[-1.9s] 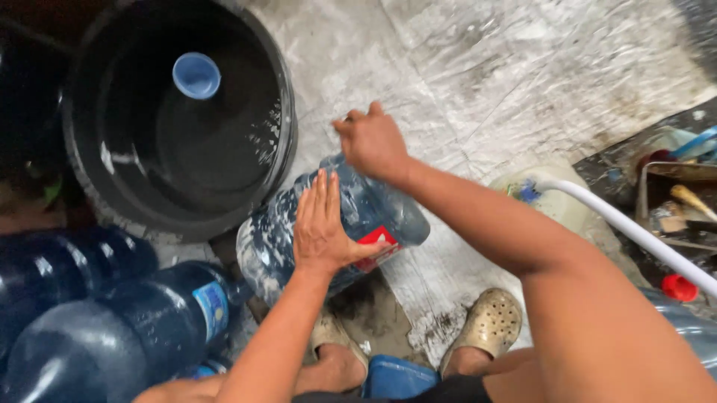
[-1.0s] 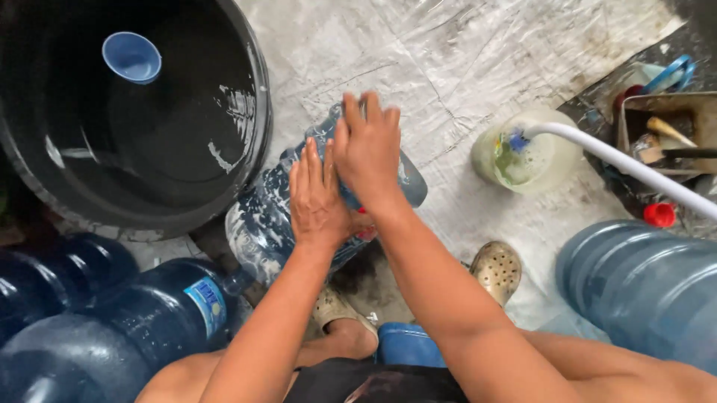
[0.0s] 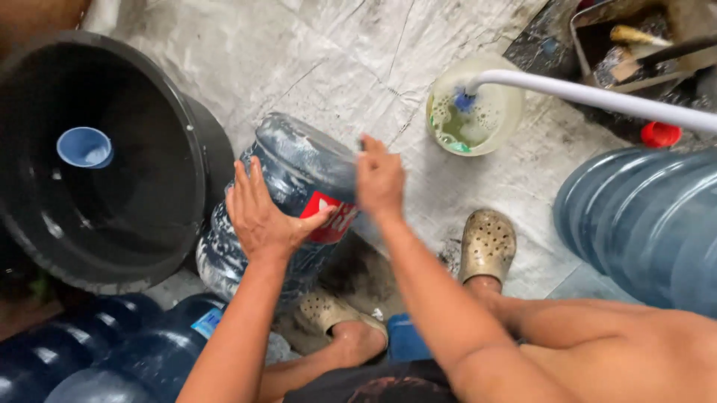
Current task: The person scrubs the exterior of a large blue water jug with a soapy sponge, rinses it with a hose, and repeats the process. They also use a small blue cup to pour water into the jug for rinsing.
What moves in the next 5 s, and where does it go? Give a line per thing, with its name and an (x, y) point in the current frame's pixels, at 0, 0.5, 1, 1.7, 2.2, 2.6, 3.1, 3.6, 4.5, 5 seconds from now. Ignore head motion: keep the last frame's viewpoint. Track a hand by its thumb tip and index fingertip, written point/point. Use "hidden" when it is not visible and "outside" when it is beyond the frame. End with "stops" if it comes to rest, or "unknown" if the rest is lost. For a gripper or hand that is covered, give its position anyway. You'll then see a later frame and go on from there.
large blue water jug with red label: (286, 210) (285, 211) (277, 211) (290, 230) (306, 254) (301, 239) (272, 262) (274, 249) (267, 245) (267, 238)
small dark scrubbing sponge: (363, 146) (352, 152) (337, 160) (403, 79) (357, 151) (376, 145) (427, 76) hidden hidden hidden
left hand: (332, 207)/(254, 157) (335, 211)/(258, 162) (326, 209)/(253, 163) (342, 247)/(288, 186) (219, 270)/(242, 275) (214, 285)/(208, 280) (322, 236)/(271, 198) (333, 222)/(283, 185) (323, 221)/(281, 179) (316, 223)/(276, 180)
right hand: (362, 155)/(361, 140) (338, 150)/(332, 138) (329, 172)/(333, 146) (395, 83)/(409, 59) (339, 169)/(361, 145) (347, 174)/(373, 148) (396, 83)/(430, 75) (457, 133)/(465, 120) (315, 199)/(297, 183) (323, 195)/(306, 184)

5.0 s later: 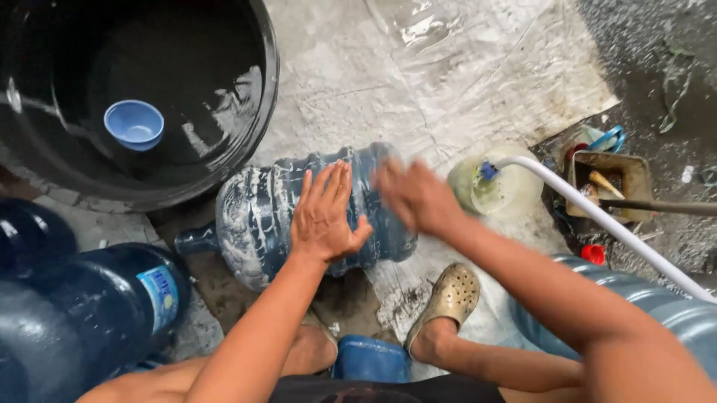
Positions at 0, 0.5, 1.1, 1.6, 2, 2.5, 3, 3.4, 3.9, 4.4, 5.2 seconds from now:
large blue water jug with red label: (311, 213) (306, 201) (308, 198) (312, 191) (314, 194) (326, 193) (333, 192) (339, 196) (327, 201) (339, 216) (335, 241)
small dark scrubbing sponge: hidden hidden (391, 172) (395, 175) (398, 177) (405, 176) (411, 174) (416, 186) (379, 160) hidden hidden
left hand: (362, 219)/(349, 165) (373, 206)/(332, 146) (376, 207)/(339, 146) (382, 213)/(338, 144) (381, 212)/(338, 147) (378, 219)/(342, 148) (380, 211)/(343, 144) (381, 213)/(345, 145) (381, 216)/(345, 149) (395, 240)/(357, 173) (397, 288)/(373, 240)
right hand: (385, 197)/(375, 181) (363, 139)/(356, 117) (377, 182)/(375, 160) (380, 152)/(380, 131) (382, 184)/(379, 171) (381, 153)/(381, 133) (397, 171)/(400, 151) (401, 185)/(410, 164) (378, 147)/(374, 139) (353, 142)/(340, 137) (383, 192)/(371, 187)

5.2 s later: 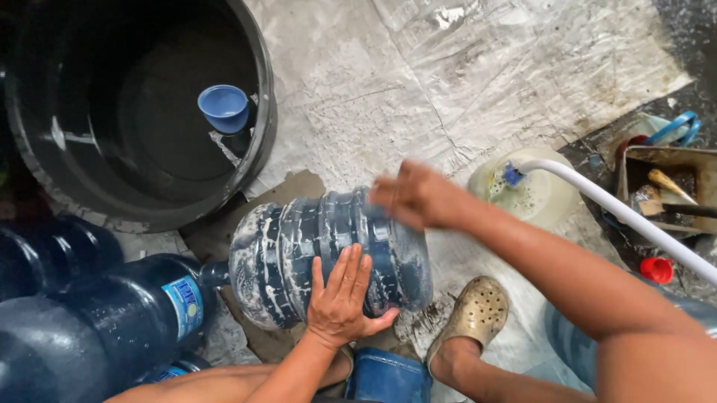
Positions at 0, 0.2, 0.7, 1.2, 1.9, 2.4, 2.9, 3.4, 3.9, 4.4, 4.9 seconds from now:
large blue water jug with red label: (327, 260) (329, 260) (329, 266) (337, 268) (330, 241) (319, 231) (339, 220) (320, 243) (315, 246) (325, 243) (333, 238)
small dark scrubbing sponge: hidden hidden hidden hidden (385, 177) hidden hidden hidden hidden hidden (318, 154)
left hand: (399, 307)/(368, 258) (400, 312)/(374, 266) (398, 325)/(377, 282) (391, 340)/(380, 291) (381, 255)/(377, 204) (337, 237)/(333, 194) (327, 224)/(325, 196) (321, 226)/(317, 198) (301, 233)/(289, 199) (285, 239)/(276, 207) (311, 250)/(271, 212)
right hand: (377, 206)/(363, 201) (385, 181)/(374, 173) (396, 188)/(388, 177) (396, 192)/(391, 183) (381, 182)/(372, 156) (376, 218)/(361, 202) (380, 221)/(372, 210) (362, 298)/(339, 278) (321, 230)/(308, 204) (315, 237)/(306, 228) (317, 159)/(316, 148)

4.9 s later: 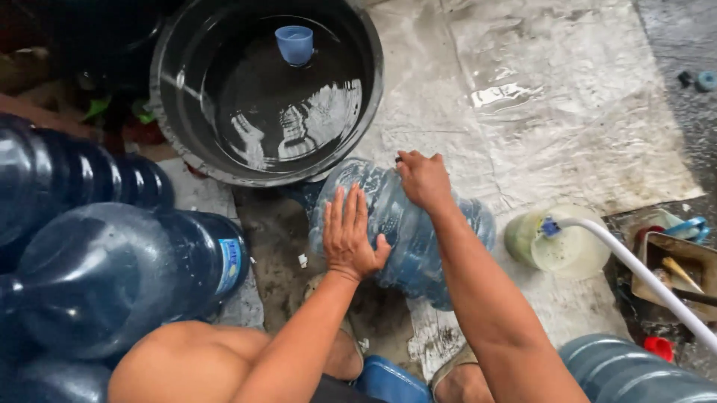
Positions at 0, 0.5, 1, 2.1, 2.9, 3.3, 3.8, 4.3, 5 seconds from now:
large blue water jug with red label: (398, 233) (399, 227) (396, 232) (394, 227) (399, 224) (402, 223) (402, 237) (442, 238) (418, 201)
small dark scrubbing sponge: (400, 161) (384, 174) hidden hidden (469, 177) (473, 197) (500, 225) (557, 197) hidden
left hand: (382, 235)/(363, 192) (391, 245)/(362, 195) (367, 234)/(367, 201) (379, 233)/(370, 196) (390, 233)/(376, 193) (392, 233)/(378, 193) (313, 192)/(311, 196) (464, 228)/(470, 218) (449, 213)/(403, 140)
right hand: (399, 164)/(398, 156) (382, 188)/(382, 168) (367, 234)/(382, 205) (397, 236)/(423, 209) (456, 184)/(470, 171) (456, 202)/(478, 180) (485, 230)/(509, 206) (539, 201)/(566, 169) (445, 186)/(486, 123)

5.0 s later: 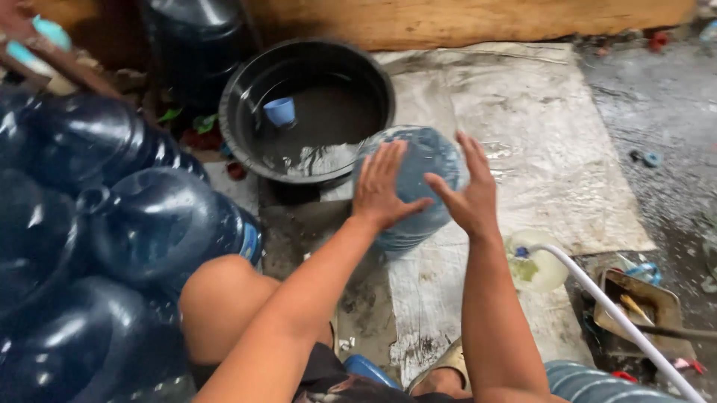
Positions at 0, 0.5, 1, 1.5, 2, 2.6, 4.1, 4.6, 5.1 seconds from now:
large blue water jug with red label: (409, 188) (446, 184) (448, 158) (457, 165) (466, 192) (478, 185) (479, 175) (469, 154) (486, 165)
small blue plastic cup: (280, 111) (280, 111) (278, 115) (343, 127) (464, 112) (301, 146) (329, 151) (327, 145) (362, 128)
left hand: (431, 202)/(403, 144) (323, 134)/(305, 130) (278, 129)/(265, 120) (336, 139)/(333, 126) (462, 121)/(448, 83) (307, 143)/(283, 143) (309, 136)/(287, 134) (317, 143)/(320, 125) (358, 133)/(349, 120)
right hand: (428, 175)/(459, 135) (481, 140)/(494, 139) (478, 135)/(497, 133) (469, 148)/(490, 135) (448, 161)/(504, 153) (454, 178)/(514, 158) (479, 144)/(510, 140) (482, 134)/(511, 132) (480, 139)/(512, 135)

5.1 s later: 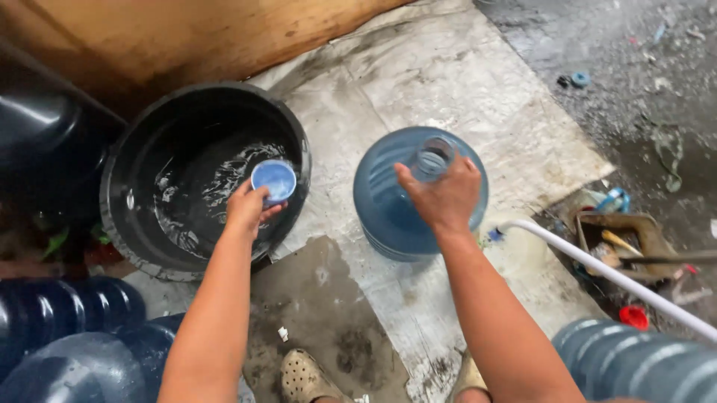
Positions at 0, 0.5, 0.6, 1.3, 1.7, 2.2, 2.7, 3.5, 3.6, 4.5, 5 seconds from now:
large blue water jug with red label: (419, 195) (420, 206) (425, 211) (419, 243) (401, 240) (415, 238) (364, 248) (332, 245) (319, 224) (323, 244) (345, 309)
small blue plastic cup: (273, 181) (411, 147) (428, 142) (196, 262) stops
long white-handled brush with blue head: (607, 272) (607, 272) (607, 272) (607, 272) (602, 268) (684, 258) (704, 279) (663, 302) (666, 306) (668, 304) (638, 268)
left hand: (269, 195)/(255, 180) (387, 157)/(369, 92) (391, 150)/(388, 92) (414, 231)/(379, 184) (383, 202)/(375, 191) (438, 196)/(425, 181) (341, 213)/(320, 183) (127, 256)/(144, 257) (123, 267)/(155, 271) (136, 255)/(159, 249) (359, 247)/(326, 223)
right hand: (401, 166)/(433, 151) (387, 190)/(447, 150) (392, 190)/(441, 156) (411, 222)/(398, 196) (579, 278)/(588, 259) (612, 261)/(604, 236) (614, 262)/(628, 268) (581, 272)/(566, 254) (583, 276)/(573, 257) (584, 276)/(577, 260) (591, 267)/(593, 246)

